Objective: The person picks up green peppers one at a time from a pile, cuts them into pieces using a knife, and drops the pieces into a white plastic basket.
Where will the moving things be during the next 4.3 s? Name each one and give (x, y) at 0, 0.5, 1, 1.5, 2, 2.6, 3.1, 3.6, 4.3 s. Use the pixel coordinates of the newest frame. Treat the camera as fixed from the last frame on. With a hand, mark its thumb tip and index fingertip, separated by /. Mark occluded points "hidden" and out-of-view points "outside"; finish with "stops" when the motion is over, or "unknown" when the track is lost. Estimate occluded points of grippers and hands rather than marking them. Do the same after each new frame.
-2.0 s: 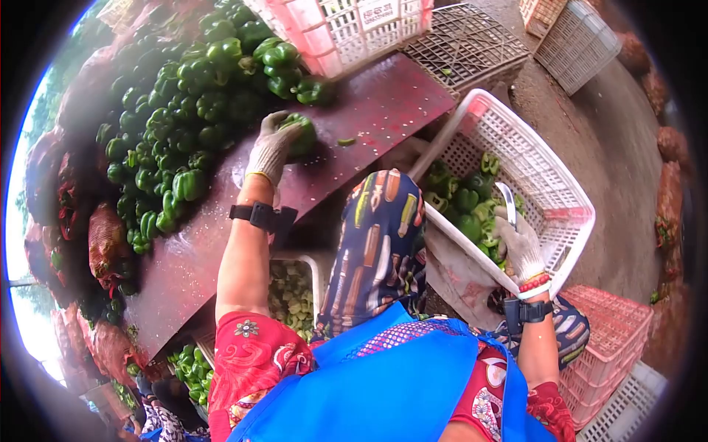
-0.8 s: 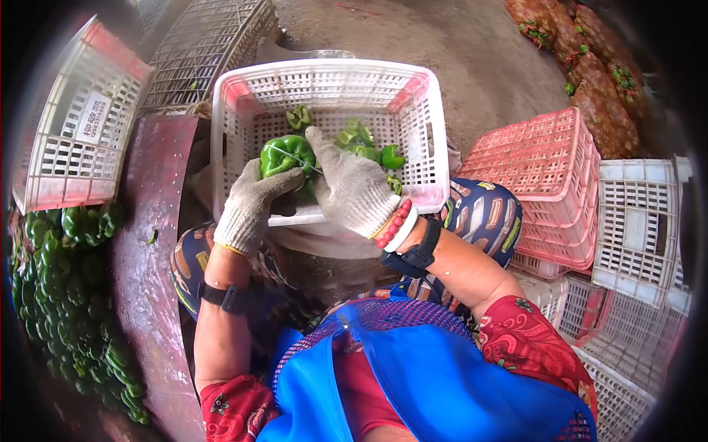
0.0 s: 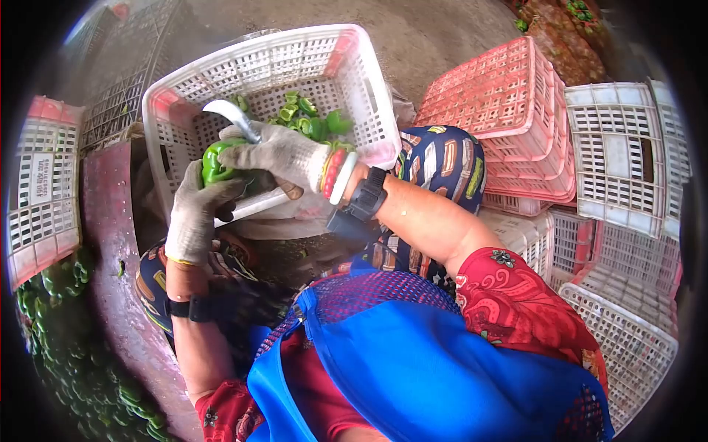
curved knife with wooden handle: (250, 133) (269, 146) (242, 122) (236, 133) (249, 126) (268, 134) (292, 124) (263, 145) (205, 175)
green bell pepper: (225, 162) (223, 146) (221, 139) (212, 141) (223, 157) (243, 150) hidden hidden hidden
green bell pepper: (130, 396) (130, 396) (130, 396) (130, 396) (130, 396) (130, 396) (127, 395) (134, 383) (154, 188)
left hand: (231, 179)/(223, 169) (230, 164)/(209, 125) (225, 151)/(241, 153) (212, 152)/(224, 165) (228, 170)/(232, 179) (134, 336)/(150, 344) (133, 391)/(130, 405) (130, 378)/(129, 386) (149, 213)/(151, 182)
right hand: (228, 147)/(226, 152) (243, 111)/(235, 148) (224, 141)/(225, 119) (219, 153)/(221, 123) (221, 141)/(228, 165) (250, 123)/(261, 151) (279, 134)/(293, 145) (252, 149)/(253, 158) (223, 196)/(211, 128)

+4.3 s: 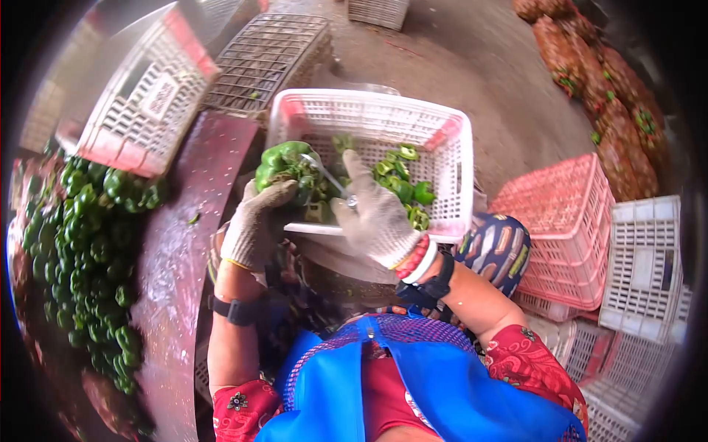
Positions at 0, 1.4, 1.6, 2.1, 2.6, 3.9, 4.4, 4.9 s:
curved knife with wooden handle: (335, 183) (384, 158) (395, 153) (392, 158) (359, 179) (404, 176) (367, 177) (351, 170)
green bell pepper: (288, 170) (343, 193) (321, 188) (351, 165) (334, 177) (347, 182) hidden hidden
green bell pepper: (147, 197) (147, 197) (147, 197) (147, 197) (147, 197) (147, 197) (152, 187) (211, 175)
left hand: (285, 184)/(289, 164) (325, 198)/(340, 169) (291, 193)/(320, 164) (338, 184)/(335, 173) (331, 177)/(330, 184) (213, 369)/(204, 368) (161, 174)/(141, 201) (209, 163)/(219, 166)
right hand: (341, 205)/(355, 152) (374, 187)/(355, 168) (384, 175)/(387, 169) (368, 162)/(364, 159) (343, 200)/(352, 177) (387, 174)/(388, 182) (361, 175)/(356, 182) (334, 184)/(328, 184)

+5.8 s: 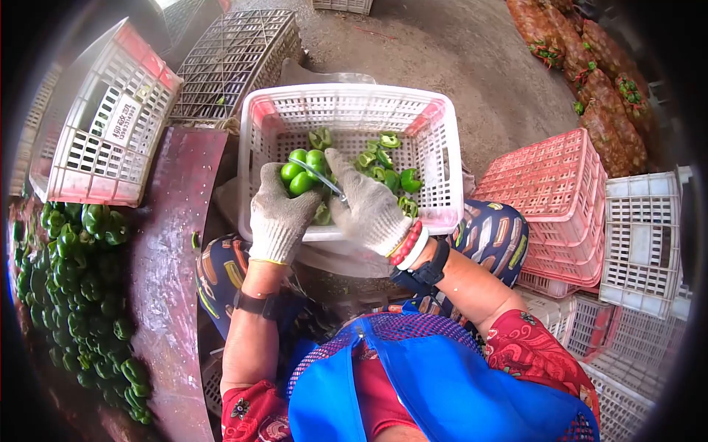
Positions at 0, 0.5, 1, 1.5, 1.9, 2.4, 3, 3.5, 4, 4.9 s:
curved knife with wooden handle: (329, 185) (347, 184) (364, 175) (377, 229) (387, 157) (376, 159) (387, 152) (366, 172) (356, 169) (317, 204)
green bell pepper: (304, 172) (249, 156) (340, 205) (334, 178) (310, 175) (346, 176) (361, 158) hidden hidden hidden
green bell pepper: (116, 229) (116, 229) (116, 229) (116, 229) (116, 229) (116, 229) (116, 229) (113, 228) (114, 223) (308, 196)
left hand: (319, 187)/(289, 173) (279, 169)/(254, 162) (349, 224)/(344, 177) (282, 159)/(292, 143) (288, 151)/(326, 169) (346, 191)/(330, 192) (274, 185)/(286, 206) (113, 240)/(88, 240) (112, 232)/(96, 222) (322, 211)/(304, 201)
right hand: (333, 197)/(336, 148) (345, 203)/(352, 161) (348, 186)/(325, 184) (365, 163)/(335, 157) (372, 171)/(354, 153) (346, 168)/(346, 167) (362, 178)/(364, 182) (349, 178)/(350, 181) (340, 175)/(336, 177) (340, 215)/(336, 164)

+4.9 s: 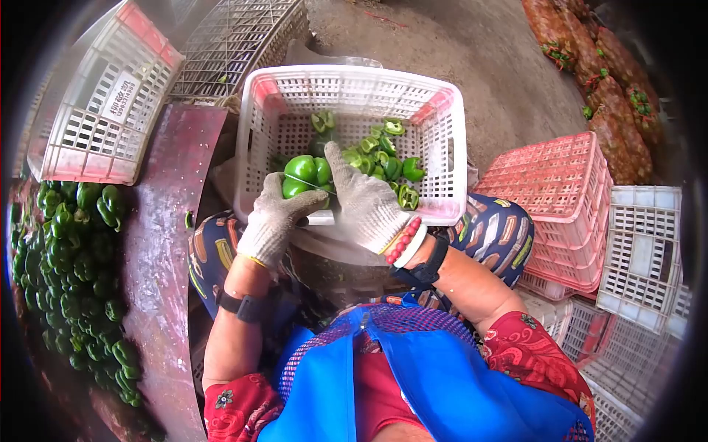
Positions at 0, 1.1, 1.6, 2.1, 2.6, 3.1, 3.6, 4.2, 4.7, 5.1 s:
curved knife with wooden handle: (315, 187) (373, 142) (337, 162) (356, 163) (369, 198) (366, 201) (363, 184) (315, 191) (312, 170) (330, 156)
green bell pepper: (306, 178) (327, 176) (304, 163) (332, 167) (349, 209) (347, 211) (337, 211) hidden hidden hidden
green pepper piece: hidden hidden hidden hidden hidden hidden hidden hidden (316, 174) (320, 160)
left hand: (320, 194)/(302, 183) (294, 189)/(306, 150) (305, 161)/(290, 131) (327, 174)/(311, 159) (347, 221)/(327, 226) (341, 219)/(327, 220) (274, 182)/(274, 189) (176, 315)/(171, 317) (173, 263)/(176, 257) (305, 141)/(330, 150)
right hand: (338, 199)/(337, 145) (371, 135)/(334, 138) (336, 163)/(322, 177) (336, 168)/(331, 175) (343, 220)/(344, 202) (338, 224)/(338, 206) (345, 189)/(332, 204) (335, 183)/(326, 182) (319, 184)/(320, 172) (321, 181)/(326, 163)

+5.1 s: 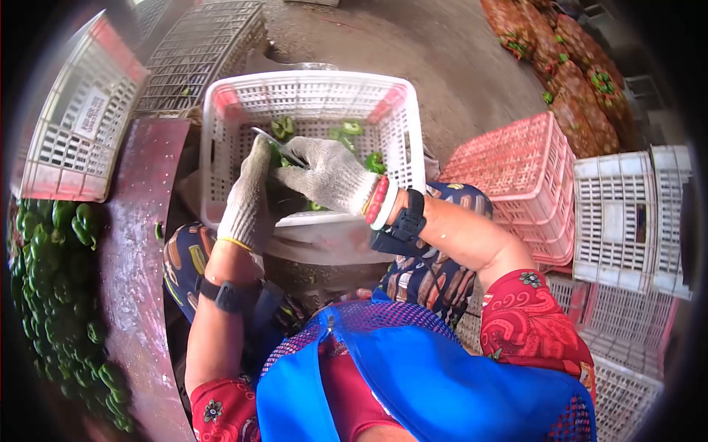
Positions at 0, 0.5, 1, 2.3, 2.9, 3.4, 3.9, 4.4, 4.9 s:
curved knife with wooden handle: (285, 154) (287, 146) (285, 149) (276, 143) (320, 169) (300, 161) (283, 146) (310, 145) (300, 159)
green bell pepper: (85, 224) (85, 224) (85, 224) (85, 224) (85, 224) (84, 218) (191, 176) (278, 155) (257, 153)
left hand: (261, 141)/(285, 149) (268, 140)/(280, 156) (263, 140)/(268, 153) (264, 142)/(287, 149) (150, 315)/(139, 315) (92, 216)/(75, 222) (198, 200)/(163, 169) (262, 163)/(257, 155) (259, 161)/(258, 150)
right hand: (278, 178)/(283, 161) (279, 165)/(286, 173) (277, 171)/(284, 166) (284, 169)/(283, 164) (306, 150)/(307, 156) (290, 159)/(287, 168) (274, 175)/(264, 150) (283, 179)/(286, 120) (295, 178)/(282, 119)

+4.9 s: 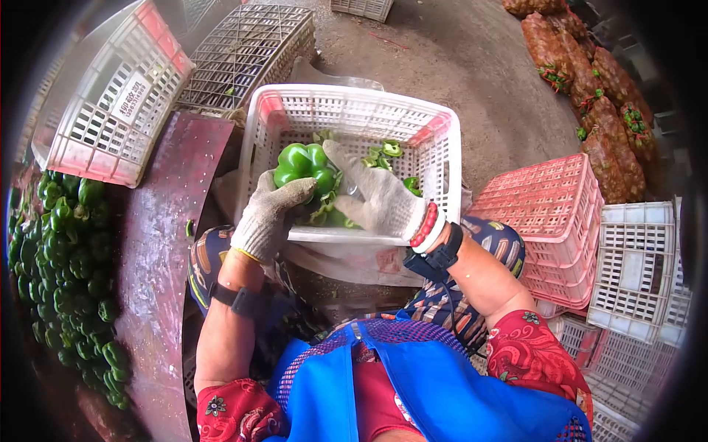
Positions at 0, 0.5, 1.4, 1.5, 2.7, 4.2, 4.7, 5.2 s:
curved knife with wooden handle: (347, 182) (337, 184) (355, 165) (354, 160) (353, 168) (377, 155) (405, 179) (372, 176)
green bell pepper: (304, 170) (315, 166) (325, 181) (324, 177) (317, 156) (354, 180) hidden hidden
left hand: (308, 180)/(305, 167) (316, 184)/(302, 167) (332, 204)/(305, 170) (333, 200)/(305, 161) (324, 158)/(301, 120) (257, 137)/(284, 176) (191, 339)/(179, 343) (95, 177)/(80, 187)
right hand: (340, 200)/(334, 140) (347, 199)/(353, 139) (340, 214)/(332, 155) (339, 209)/(332, 151) (345, 164)/(333, 166) (366, 177)/(343, 174) (383, 146)/(373, 148) (357, 160)/(355, 164)

